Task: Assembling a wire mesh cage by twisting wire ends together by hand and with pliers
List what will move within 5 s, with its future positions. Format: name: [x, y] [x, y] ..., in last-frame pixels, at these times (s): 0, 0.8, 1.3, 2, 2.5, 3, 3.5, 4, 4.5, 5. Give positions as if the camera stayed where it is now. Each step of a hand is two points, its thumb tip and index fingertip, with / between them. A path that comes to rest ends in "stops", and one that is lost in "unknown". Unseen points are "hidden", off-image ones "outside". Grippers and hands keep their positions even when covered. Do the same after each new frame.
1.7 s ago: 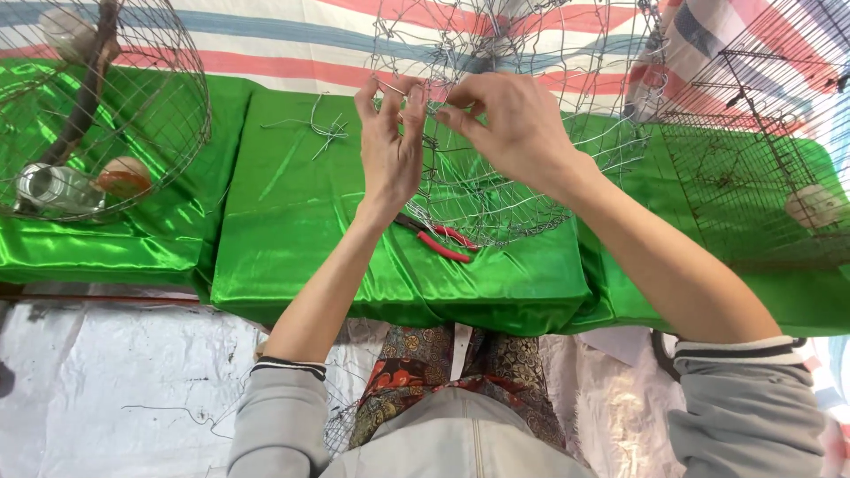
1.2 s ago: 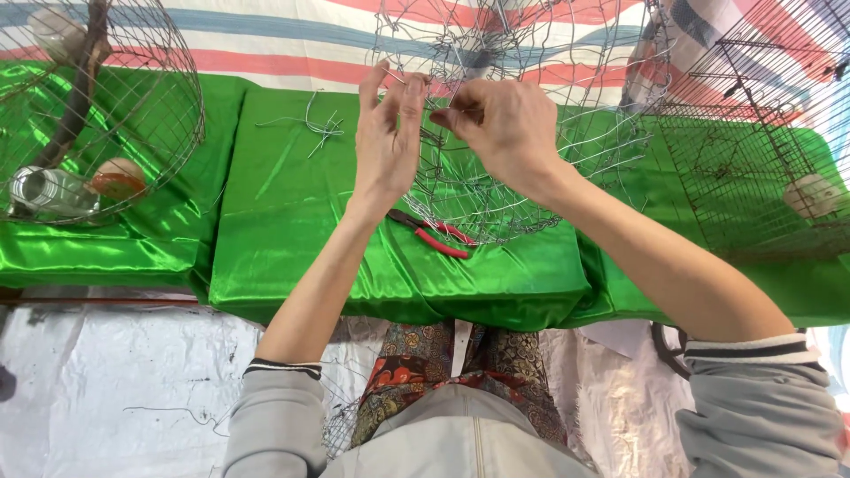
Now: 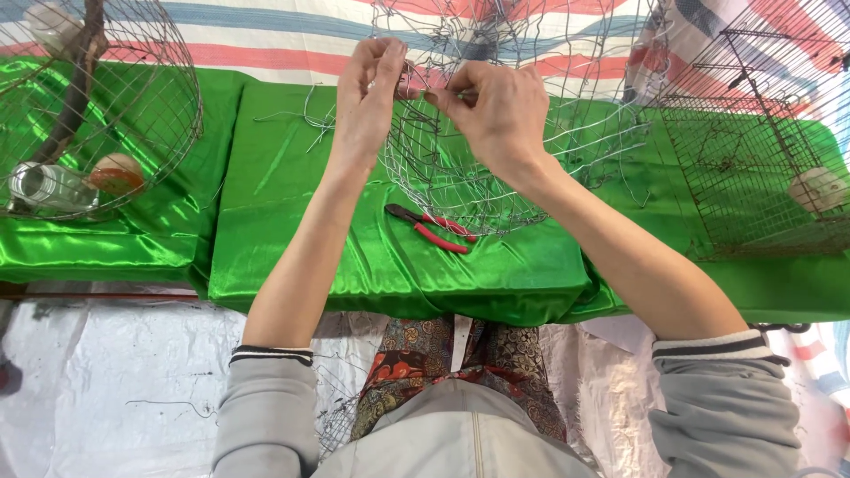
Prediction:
left hand: [397, 47]/[405, 54] [399, 42]/[397, 50] [408, 37]/[415, 52] [436, 37]/[441, 61] [414, 24]/[445, 64] [432, 47]/[449, 63] [432, 57]/[439, 60] [432, 45]/[439, 50] [435, 54]/[437, 47] [450, 54]/[446, 45]
right hand: [423, 90]/[448, 94] [426, 78]/[457, 93] [443, 75]/[469, 49] [433, 53]/[459, 66] [440, 49]/[464, 66] [454, 64]/[477, 82] [434, 58]/[460, 67] [454, 77]/[465, 49] [456, 79]/[462, 37] [473, 67]/[477, 46]

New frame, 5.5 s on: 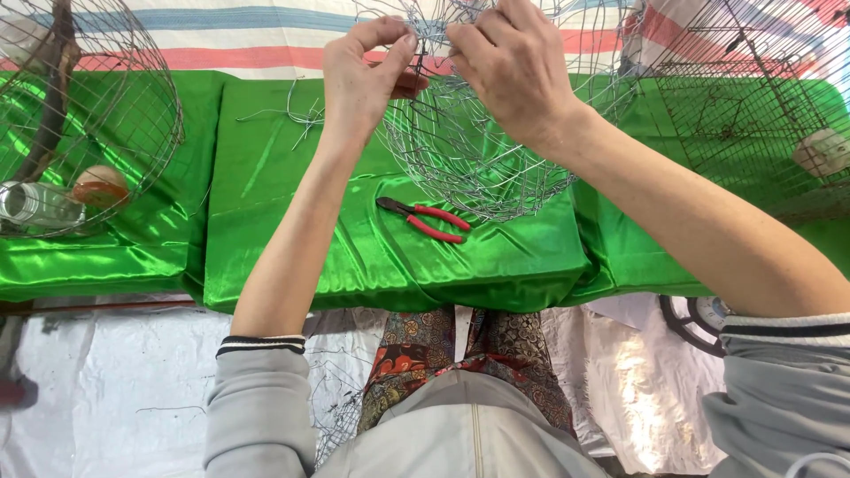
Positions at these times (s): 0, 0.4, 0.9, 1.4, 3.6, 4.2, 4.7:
silver wire mesh cage: [499, 82] [500, 80] [502, 81] [494, 81] [460, 91] [436, 75] [429, 45]
left hand: [416, 38]/[416, 34] [410, 37]/[409, 34] [407, 34]/[411, 36] [416, 16]/[416, 56] [321, 101]/[334, 117] [297, 88]/[313, 102] [287, 43]/[294, 50]

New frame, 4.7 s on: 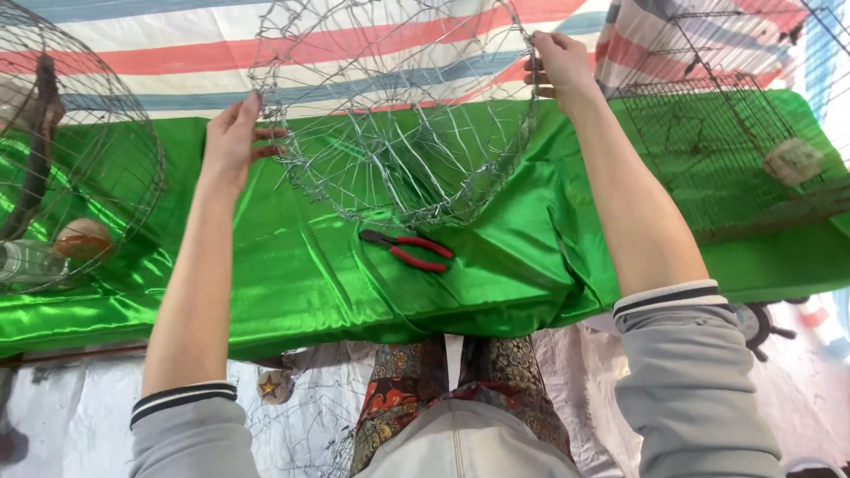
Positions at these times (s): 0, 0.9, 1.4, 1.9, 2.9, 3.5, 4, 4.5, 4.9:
silver wire mesh cage: [396, 86] [406, 89] [429, 117] [418, 115] [429, 133] [421, 109] [397, 96] [374, 83] [412, 107]
left hand: [258, 94]/[267, 98] [252, 90]/[266, 101] [279, 89]/[313, 119] [290, 40]/[241, 29] [470, 214]/[474, 134] [387, 106]/[476, 59] unknown
right hand: [536, 34]/[527, 42] [550, 3]/[541, 20] [575, 64]/[567, 81] [512, 50]/[539, 15] [566, 61]/[581, 31] [516, 178]/[510, 175] [483, 192]/[471, 194] [535, 103]/[503, 115] [554, 7]/[554, 12]

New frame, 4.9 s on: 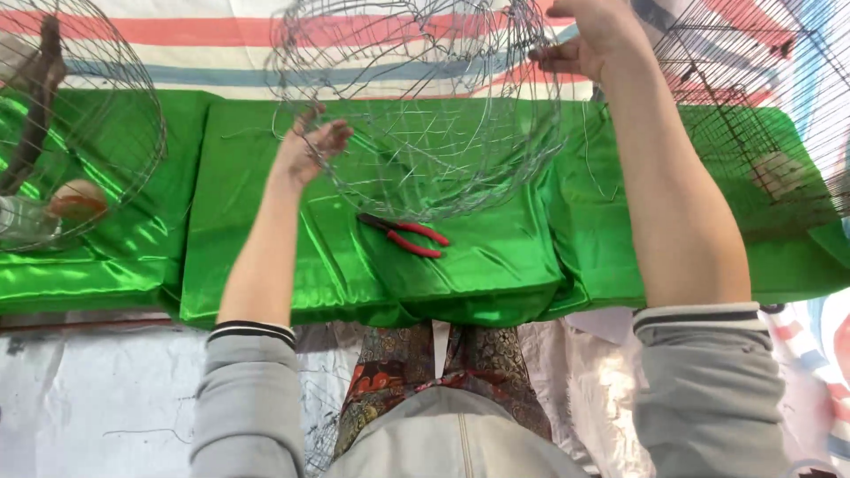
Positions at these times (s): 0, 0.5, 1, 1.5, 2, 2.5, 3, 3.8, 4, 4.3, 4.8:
silver wire mesh cage: [418, 90] [419, 111] [424, 130] [414, 133] [419, 136] [420, 135] [418, 134] [418, 129] [425, 120] [440, 113] [433, 127]
left hand: [334, 124]/[328, 105] [313, 187]/[310, 169] [335, 183]/[329, 179] [340, 179]/[333, 184] [344, 181]/[338, 184] [337, 180]/[335, 183] [342, 180]/[335, 178] [337, 177]/[331, 173] [338, 169]/[332, 164] [350, 157]/[346, 150] [352, 167]/[342, 160]
right hand: [559, 2]/[559, 9] [541, 28]/[537, 10] [548, 175]/[552, 165] [509, 171]/[509, 174] [508, 167]/[502, 177] [516, 166]/[505, 167] [514, 160]/[501, 163] [513, 164]/[501, 166] [522, 157]/[508, 160] [529, 161]/[515, 161] [514, 171]/[508, 169]

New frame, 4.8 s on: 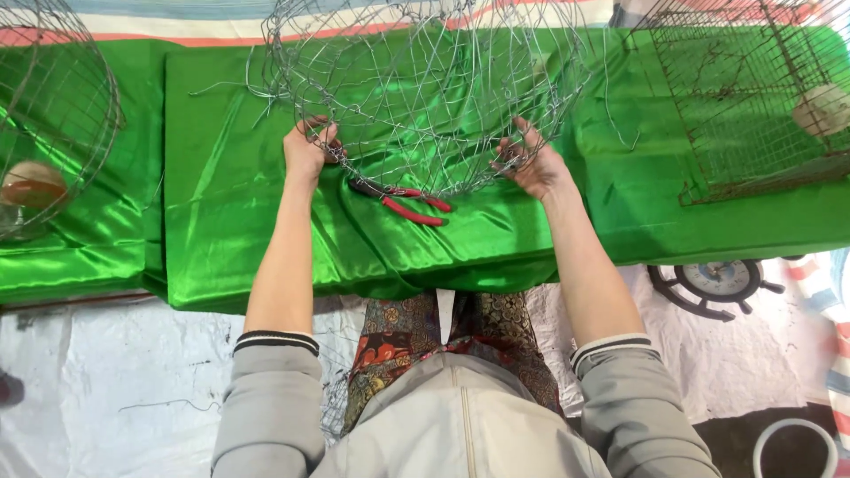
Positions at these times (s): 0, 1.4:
left hand: [338, 125]/[326, 118] [411, 2]/outside

